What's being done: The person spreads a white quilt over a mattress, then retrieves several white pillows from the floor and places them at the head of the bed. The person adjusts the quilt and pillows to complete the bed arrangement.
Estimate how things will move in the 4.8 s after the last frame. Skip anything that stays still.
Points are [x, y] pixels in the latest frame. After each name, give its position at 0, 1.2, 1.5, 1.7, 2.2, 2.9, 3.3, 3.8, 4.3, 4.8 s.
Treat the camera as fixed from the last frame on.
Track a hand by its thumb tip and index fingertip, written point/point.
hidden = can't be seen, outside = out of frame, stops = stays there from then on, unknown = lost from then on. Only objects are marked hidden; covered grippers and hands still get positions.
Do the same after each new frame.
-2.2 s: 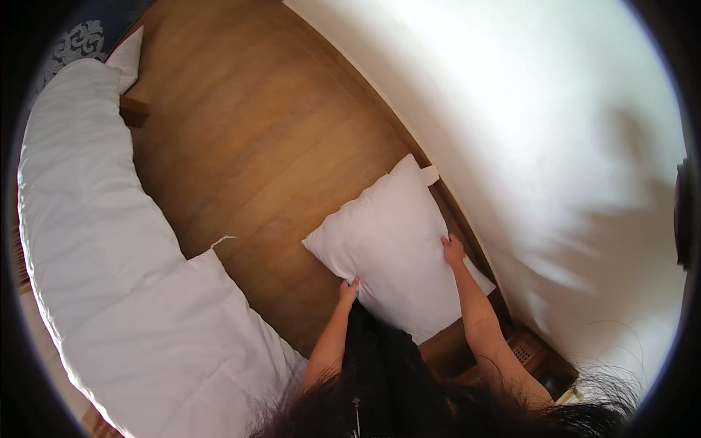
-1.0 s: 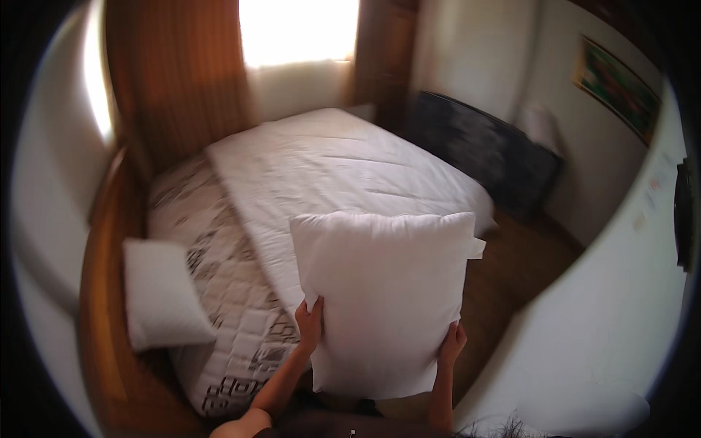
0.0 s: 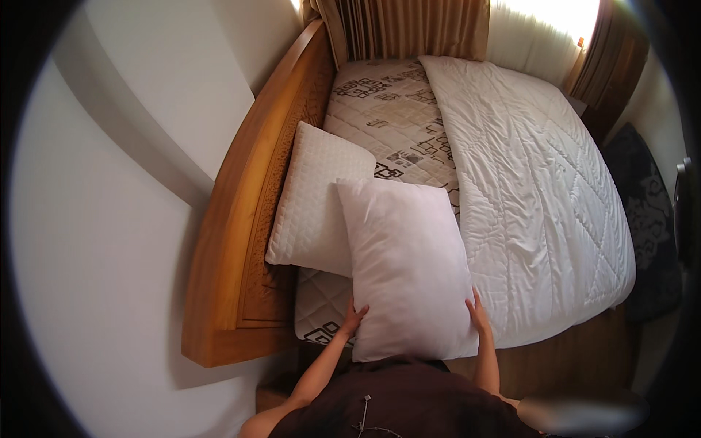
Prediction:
smooth white pillow: [407, 268] [353, 92] [349, 103] [350, 104] [359, 98] [342, 100] [345, 91] stops
textured quilted white pillow: [315, 199] [315, 199] [315, 199] [315, 199] [315, 199] [315, 199] [315, 199] [332, 204] [330, 206] [335, 210]
left hand: [366, 302]/[362, 293] [327, 84]/[317, 78] [328, 117]/[308, 108] [320, 109]/[313, 122] [337, 95]/[330, 91] [314, 99]/[304, 99] [322, 121]/[314, 117] [289, 221]/[276, 217] [289, 225]/[273, 219] [327, 256]/[317, 248]
right hand: [466, 301]/[471, 287] [379, 110]/[386, 103] [365, 151]/[373, 128] [368, 149]/[378, 126] [378, 139]/[382, 123] [366, 148]/[370, 130] [378, 176]/[380, 173] [357, 271]/[371, 252] [349, 263]/[365, 237] [428, 315]/[432, 307]

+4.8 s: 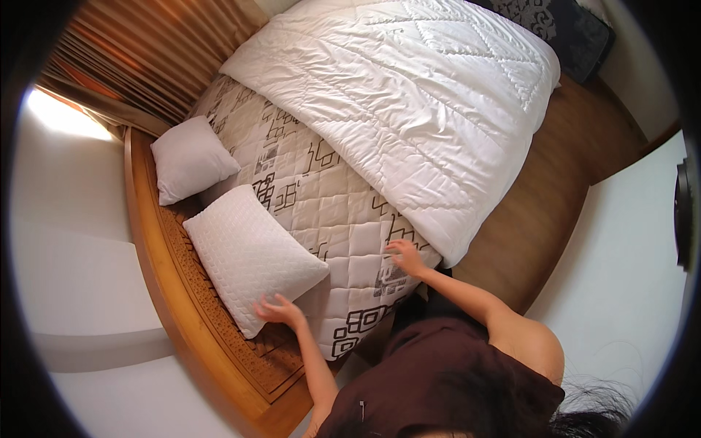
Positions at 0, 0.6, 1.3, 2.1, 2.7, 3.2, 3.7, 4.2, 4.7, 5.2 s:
textured quilted white pillow: [250, 257] [315, 188] stops
white quilt: [411, 109] [411, 93] [400, 107] [419, 104] [430, 71] stops
left hand: [276, 295]/[264, 297] [322, 139]/[315, 151] [301, 159]/[300, 167] [368, 203]/[363, 208] [463, 234]/[455, 241] [532, 172]/[525, 171] [584, 128]/[580, 128] [576, 102]/[572, 103] [578, 66]/[577, 69] [587, 32]/[587, 32]
right hand: [393, 257]/[389, 248] [402, 228]/[406, 216] [402, 238]/[398, 234] [405, 237]/[404, 235] [576, 285]/[573, 285] [576, 230]/[573, 230] [613, 195]/[610, 196] [617, 148]/[616, 150] [618, 109]/[616, 111] [616, 72]/[615, 72]

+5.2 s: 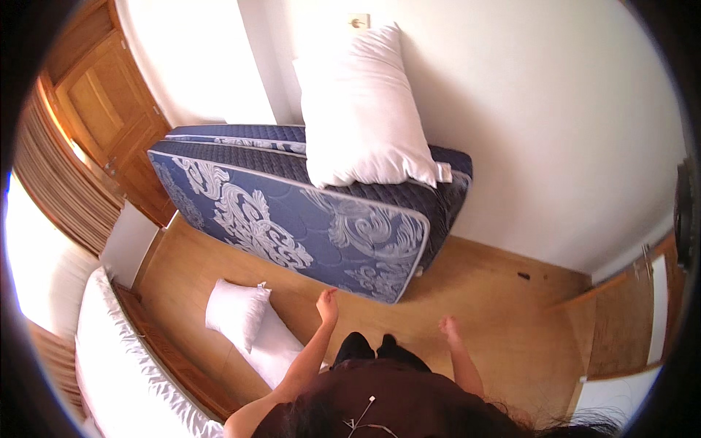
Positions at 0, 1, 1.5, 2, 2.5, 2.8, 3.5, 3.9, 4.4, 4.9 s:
large white pillow with tags: [361, 109] [354, 133] [344, 191] outside outside outside hidden hidden hidden hidden
left hand: [331, 293]/[333, 289] [302, 167]/[309, 173] [365, 252]/[359, 246] outside outside outside unknown
right hand: [445, 315]/[441, 318] [410, 139]/[410, 139] [401, 172]/[395, 155] [400, 416]/[398, 419] outside outside unknown

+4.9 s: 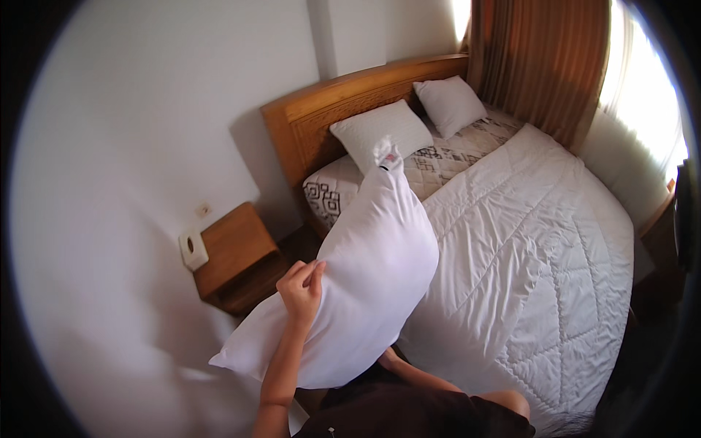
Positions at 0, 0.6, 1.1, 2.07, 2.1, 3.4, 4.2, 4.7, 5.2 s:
large white pillow with tags: [356, 285] [430, 186] [429, 193] [482, 98] [481, 98] [480, 115] stops
left hand: [322, 262]/[317, 263] [395, 135]/[394, 140] [373, 199]/[367, 201] [472, 79]/[474, 74] [473, 76]/[475, 72] [411, 154]/[416, 149] [372, 289]/[368, 291] [412, 366]/[409, 367] outside
right hand: [376, 333]/[369, 329] [481, 221]/[467, 224] [418, 243]/[435, 250] [478, 136]/[487, 146] [478, 133]/[487, 142] [416, 230]/[418, 234] [296, 361]/[299, 359] [318, 413]/[319, 411] outside

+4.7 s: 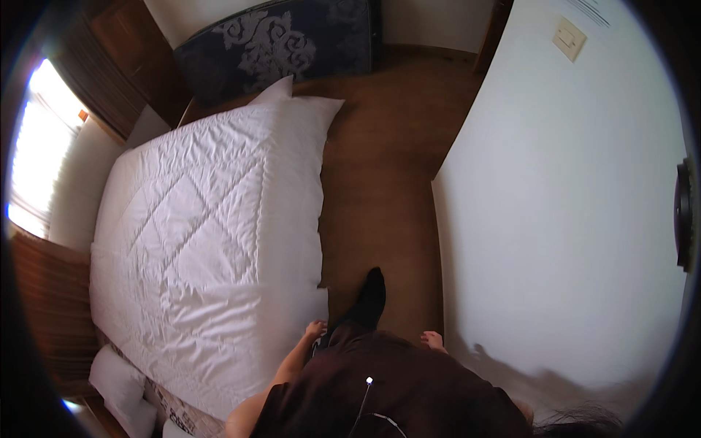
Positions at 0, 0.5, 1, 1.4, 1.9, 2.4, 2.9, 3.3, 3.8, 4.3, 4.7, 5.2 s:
plump white pillow: [275, 92] [275, 92] [275, 92] [275, 92] [275, 92] [275, 92] [275, 92] [275, 92] [264, 105] [263, 81] [285, 51] [319, 15]
left hand: [322, 322]/[326, 321] [336, 202]/[339, 205] [343, 150]/[345, 153] [327, 112]/[329, 116] [318, 81]/[320, 83] [328, 77]/[330, 79] [289, 77]/[288, 80] [284, 99]/[284, 105] [285, 103]/[288, 109] [278, 75]/[279, 79] [314, 46]/[315, 51] [347, 40]/[345, 44]
right hand: [426, 336]/[423, 336] [432, 243]/[430, 245] [429, 133]/[427, 136] [400, 102]/[398, 104] [384, 63]/[383, 66] [341, 33]/[341, 36] [291, 46]/[291, 48] [279, 76]/[278, 78] [274, 93]/[281, 93] [253, 75]/[255, 76] [261, 55]/[260, 60] [309, 14]/[312, 18]

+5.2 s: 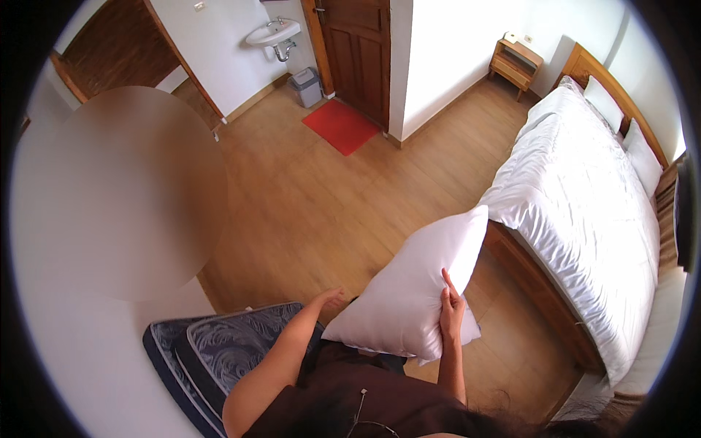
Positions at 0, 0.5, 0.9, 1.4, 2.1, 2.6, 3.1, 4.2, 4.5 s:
plump white pillow: [411, 290] [415, 209] [448, 145] [486, 98] [527, 72] [545, 60] [582, 75] [614, 130] [614, 128]
left hand: [340, 290]/[343, 296] [363, 192]/[374, 202] [403, 129]/[406, 137] [453, 78]/[452, 85] [514, 50]/[507, 51] [537, 42]/[533, 41] [582, 58]/[582, 59] [622, 116]/[621, 119] [623, 117]/[622, 121]
right hand: [444, 290]/[442, 279] [458, 210]/[449, 224] [495, 142]/[487, 150] [524, 107]/[517, 108] [551, 87]/[550, 89] [563, 78]/[562, 80] [580, 87]/[580, 91] [602, 134]/[600, 136] [605, 133]/[603, 134]

